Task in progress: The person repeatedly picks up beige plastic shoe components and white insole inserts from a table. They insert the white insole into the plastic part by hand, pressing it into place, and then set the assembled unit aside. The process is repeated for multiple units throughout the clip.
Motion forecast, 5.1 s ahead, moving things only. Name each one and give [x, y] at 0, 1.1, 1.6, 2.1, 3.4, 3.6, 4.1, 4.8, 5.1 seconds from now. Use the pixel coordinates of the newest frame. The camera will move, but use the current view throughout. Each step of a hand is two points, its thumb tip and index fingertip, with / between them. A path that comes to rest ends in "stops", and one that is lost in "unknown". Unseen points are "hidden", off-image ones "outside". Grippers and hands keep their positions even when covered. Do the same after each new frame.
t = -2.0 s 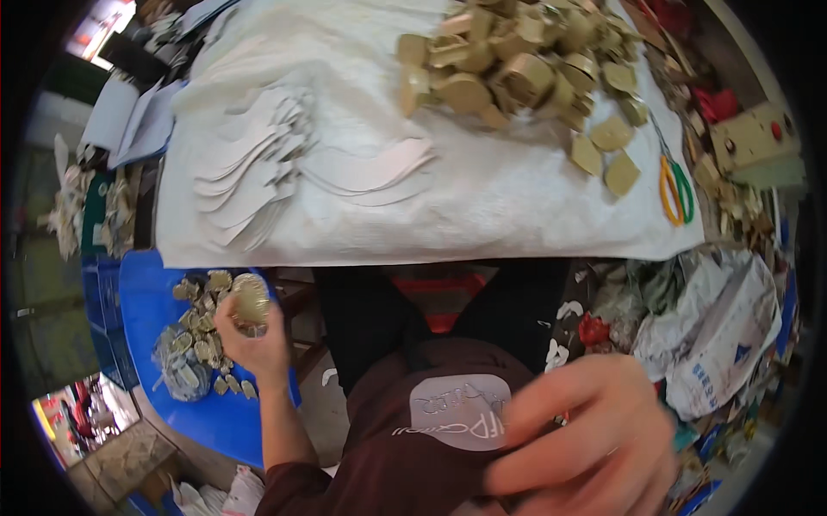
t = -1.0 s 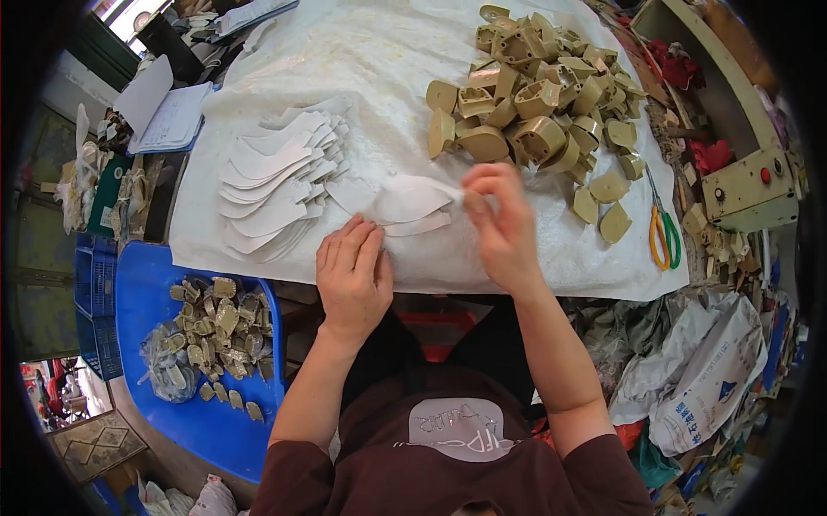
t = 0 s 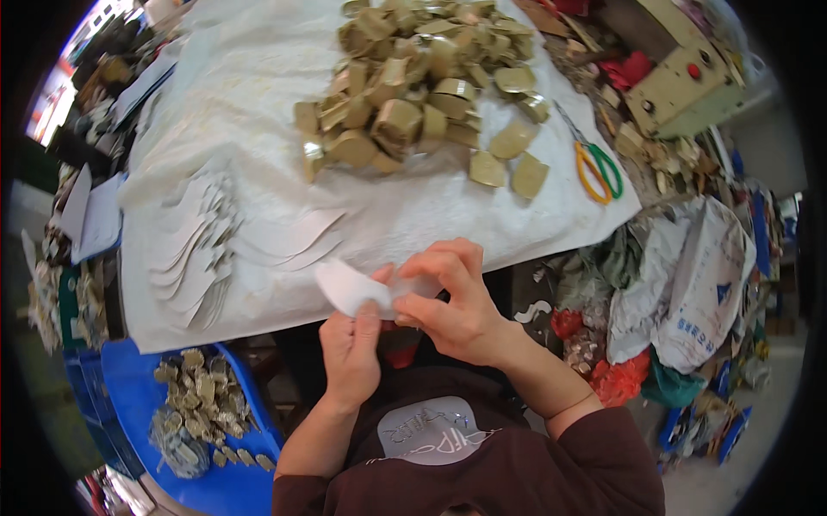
beige plastic heel block: [529, 175] [398, 319] [391, 323] [380, 305] [351, 308] [376, 327] [400, 320] [405, 326] [398, 315]
curved white insert strip: [362, 289] [333, 304] [328, 321] [353, 312] [362, 275] [393, 296] [402, 303] [408, 310] [409, 309]
left hand: [369, 305]/[381, 272] [344, 317]/[368, 281] [350, 326]/[370, 290] [355, 319]/[357, 297] [353, 328]/[350, 329] [383, 340]/[366, 347] [395, 339]/[395, 333] [403, 337]/[399, 341] [395, 328]/[382, 324]
right hand: [416, 307]/[417, 291] [405, 312]/[418, 301] [402, 307]/[404, 302] [419, 318]/[398, 306] [395, 342]/[392, 308] [428, 298]/[407, 286] [434, 307]/[406, 301] [410, 336]/[387, 293] [418, 306]/[398, 265]

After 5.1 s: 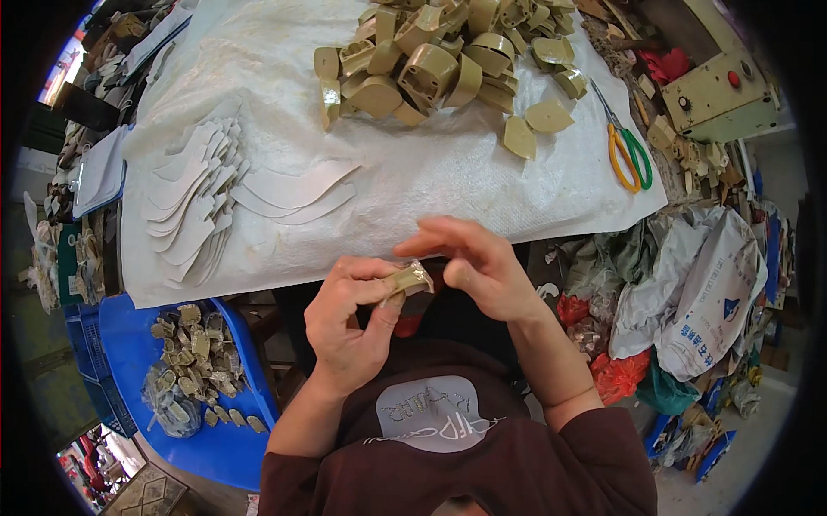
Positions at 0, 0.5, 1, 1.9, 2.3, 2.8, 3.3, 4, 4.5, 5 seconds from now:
beige plastic heel block: [408, 280] [409, 278] [426, 280] [421, 319] [391, 294] [384, 279] [406, 285] [417, 280] [402, 261] [176, 353]
curved white insert strip: [421, 275] [419, 288] [427, 258] [403, 305] [378, 269] [369, 265] [401, 266] [412, 255] [401, 242] [173, 344]
left hand: [403, 294]/[389, 289] [415, 288]/[401, 276] [425, 313]/[420, 296] [385, 310]/[394, 231] [373, 280]/[356, 228] [387, 284]/[343, 216] [410, 305]/[393, 250] [426, 286]/[402, 256] [402, 272]/[377, 248] [190, 354]/[163, 347]
right hand: [431, 273]/[413, 226] [414, 274]/[420, 264] [433, 303]/[422, 228] [399, 291]/[392, 296] [416, 293]/[379, 255] [395, 297]/[407, 234] [422, 242]/[414, 254] [432, 245]/[411, 241] [390, 279]/[396, 224] [352, 197]/[332, 175]

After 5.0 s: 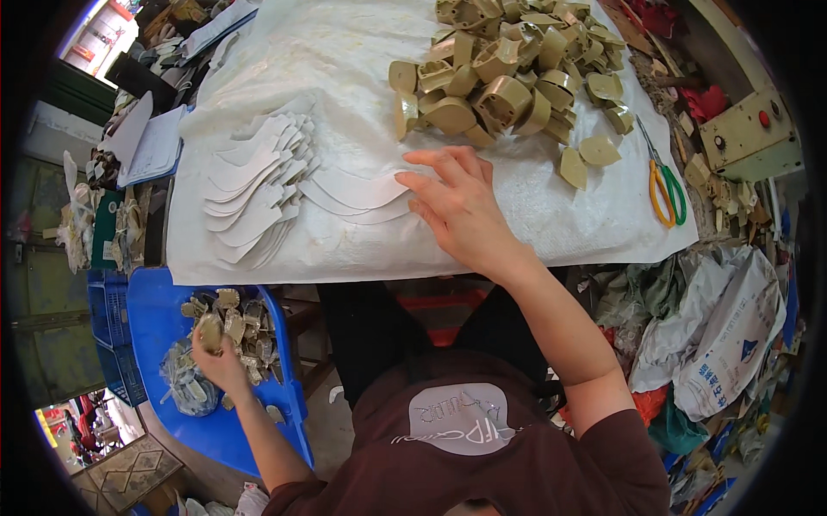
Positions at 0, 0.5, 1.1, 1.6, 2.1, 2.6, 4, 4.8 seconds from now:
beige plastic heel block: [598, 151] [598, 151] [598, 151] [598, 151] [587, 152] [608, 178] [479, 310] [463, 295]
curved white insert strip: [363, 190] [367, 186] [421, 253] [422, 250] [424, 250] [421, 255] [407, 261] [393, 287]
left hand: [225, 335]/[197, 325] [374, 257]/[353, 212] [405, 257]/[421, 237] [398, 247]/[419, 216] [413, 261]/[422, 221] [416, 276]/[423, 228] [403, 273]/[432, 241] [412, 302]/[437, 263]
right hand: [419, 206]/[403, 183] [424, 186]/[411, 180] [469, 262]/[470, 251] [593, 165]/[614, 155] [590, 163]/[595, 149] [613, 181]/[610, 161] [482, 297]/[499, 282] [463, 285]/[479, 279]

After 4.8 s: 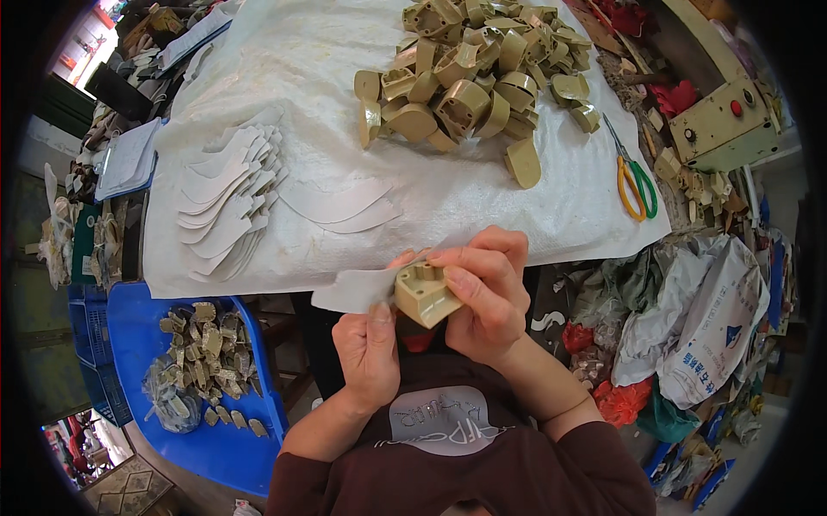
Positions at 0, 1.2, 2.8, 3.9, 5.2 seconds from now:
beige plastic heel block: [428, 294] [436, 285] [437, 294] [440, 285] [444, 306]
curved white insert strip: [360, 290] [418, 284] [435, 279] [449, 293] [435, 283]
left hand: [380, 305]/[404, 266] [417, 290]/[409, 278] [429, 314]/[429, 316] [438, 294]/[428, 286] [409, 302]/[422, 242]
right hand: [431, 286]/[443, 278] [442, 298]/[433, 280] [465, 292]/[436, 283] [443, 294]/[445, 278] [444, 301]/[434, 267]

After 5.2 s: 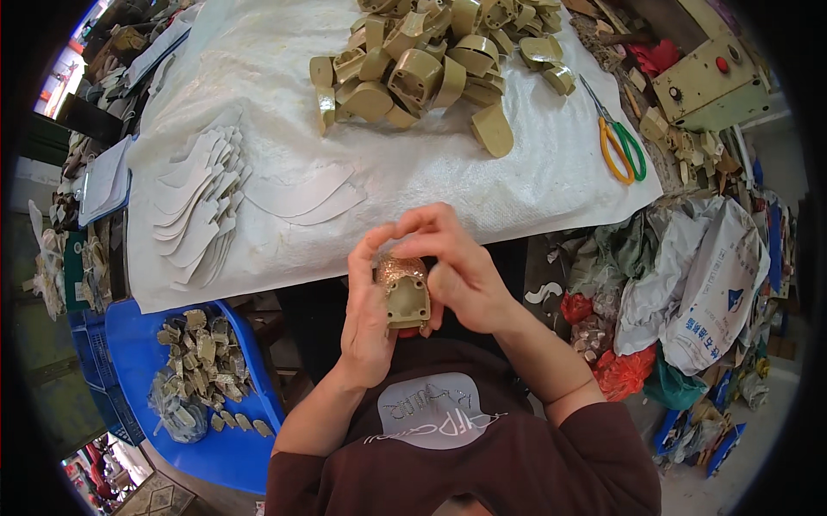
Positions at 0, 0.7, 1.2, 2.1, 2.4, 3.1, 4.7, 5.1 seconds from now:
beige plastic heel block: [404, 294] [385, 279] [375, 273] [411, 277] [414, 275] [408, 263] [178, 381] hidden
curved white insert strip: [401, 268] [370, 253] [363, 246] [402, 258] [410, 247] [411, 237] [176, 376] hidden
left hand: [371, 292]/[386, 226] [363, 273]/[346, 220] [306, 271]/[348, 209] [411, 298]/[394, 252] [424, 283]/[388, 259] [417, 270]/[383, 256] [191, 365]/[170, 367] [293, 276]/[286, 252]
right hand: [411, 287]/[398, 251] [407, 288]/[375, 245] [417, 271]/[396, 216] [422, 244]/[416, 252] [436, 231]/[406, 235] [406, 269]/[400, 224] [381, 214]/[375, 193] [334, 186]/[326, 178]

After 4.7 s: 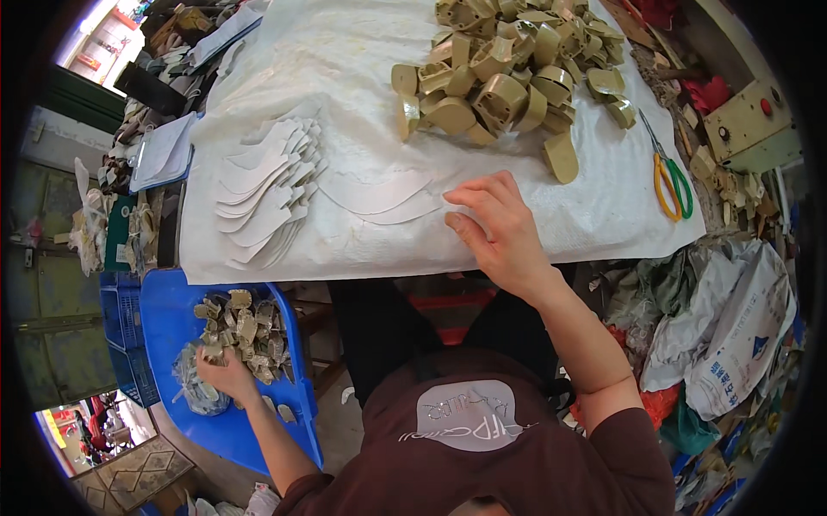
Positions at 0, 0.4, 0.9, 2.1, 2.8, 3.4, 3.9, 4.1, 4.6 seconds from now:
beige plastic heel block: [561, 157] [561, 157] [561, 157] [572, 186] [476, 289] [464, 276] [465, 265] [471, 266] [469, 295]
curved white insert strip: [375, 195] [375, 195] [420, 133] [415, 243] [408, 264] [419, 269] [447, 273] [450, 271] [454, 288]
left hand: [230, 340]/[207, 338] [359, 270]/[358, 246] [409, 255]/[409, 220] [399, 247]/[431, 219] [430, 277]/[457, 245] [414, 276]/[429, 247] [448, 284]/[451, 257] [453, 287]/[454, 263] [474, 293]/[460, 288]
right hand: [455, 223]/[452, 202] [409, 190]/[402, 181] [464, 171]/[465, 156] [574, 202]/[582, 171] [478, 282]/[489, 275] [471, 286]/[474, 275] [481, 289]/[474, 269] [478, 278]/[477, 259] [467, 311]/[462, 292]

